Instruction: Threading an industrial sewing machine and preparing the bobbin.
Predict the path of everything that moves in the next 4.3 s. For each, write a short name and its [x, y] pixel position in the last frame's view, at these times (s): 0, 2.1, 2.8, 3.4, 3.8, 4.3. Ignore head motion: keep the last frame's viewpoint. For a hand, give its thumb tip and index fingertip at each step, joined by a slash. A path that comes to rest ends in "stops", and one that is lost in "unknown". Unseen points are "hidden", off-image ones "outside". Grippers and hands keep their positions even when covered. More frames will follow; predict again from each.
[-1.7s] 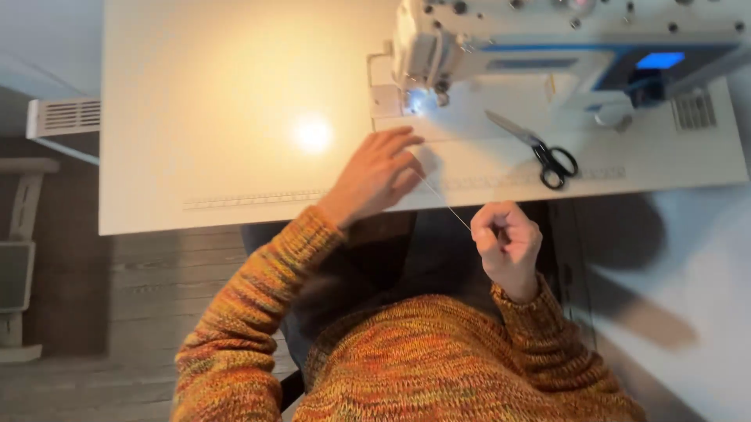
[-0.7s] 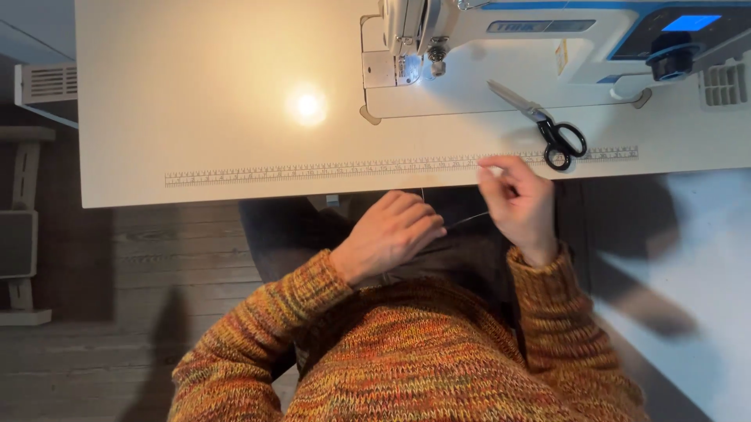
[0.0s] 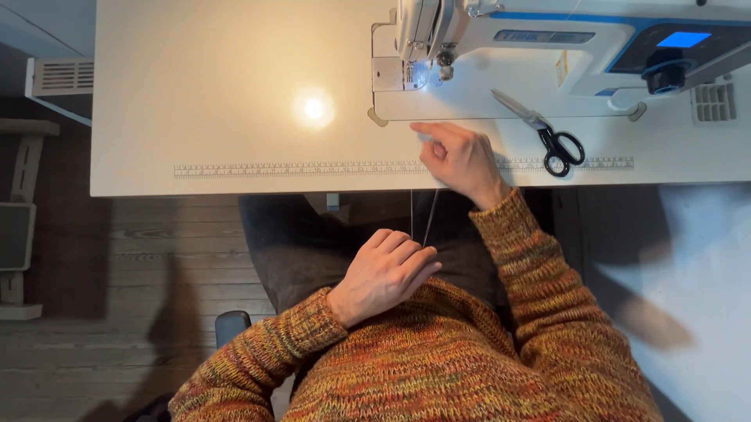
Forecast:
length of pale thread: [427, 229] [281, 56] [281, 56] [281, 56] [281, 56] hidden
right hand: [423, 141]/[413, 124] [437, 181]/[440, 157] [409, 182]/[423, 156] [457, 144]/[469, 119] [520, 91]/[542, 63] [520, 75]/[529, 64]

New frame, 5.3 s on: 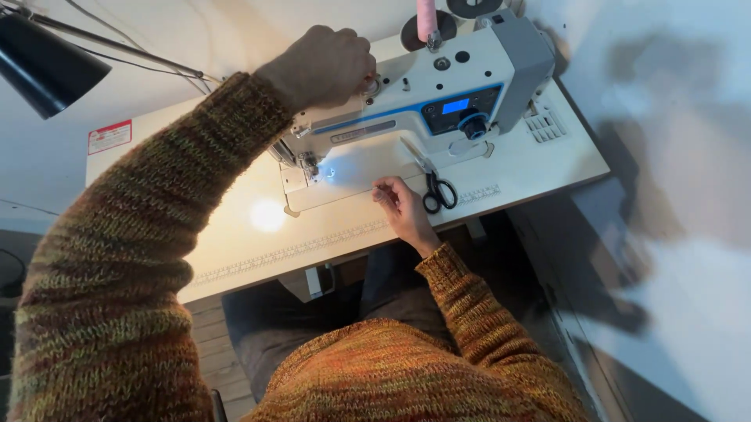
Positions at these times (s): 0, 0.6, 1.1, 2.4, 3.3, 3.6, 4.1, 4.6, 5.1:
metal bobbin case: [385, 192] [381, 195] [379, 200] hidden [267, 202] [250, 216] [221, 216] [224, 222] [237, 230]
left hand: [365, 82]/[352, 74] [357, 89]/[349, 77] [354, 99]/[341, 82] [354, 87]/[347, 50] [241, 226]/[217, 204] [224, 235]/[199, 213] [226, 248]/[190, 212] [232, 230]/[203, 210] [227, 240]/[201, 230]
right hand: [373, 195]/[374, 188] [372, 195]/[371, 189] [372, 197]/[370, 191] [396, 194]/[395, 184] [269, 214]/[269, 180] [253, 231]/[248, 204] [243, 209]/[236, 200] [239, 216]/[229, 196] [252, 235]/[247, 216]

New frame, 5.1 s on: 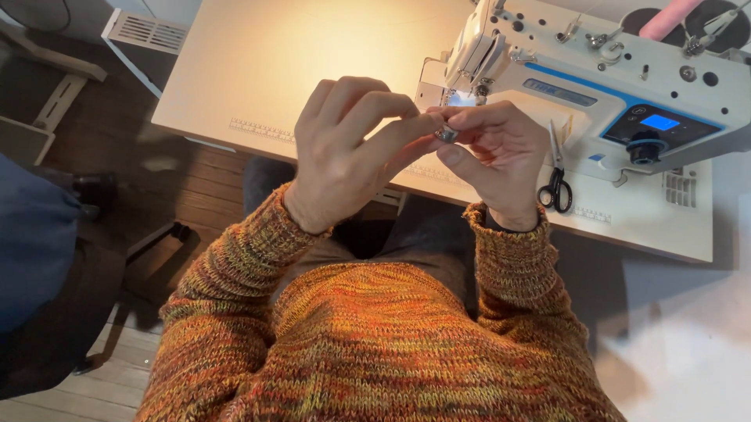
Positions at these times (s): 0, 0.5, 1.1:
metal bobbin case: [446, 134] [445, 138] [433, 148]
left hand: [432, 140]/[427, 117] [417, 135]/[412, 125] [396, 135]/[388, 126]
right hand: [445, 144]/[457, 121] [440, 151]/[455, 127] [427, 161]/[448, 136]

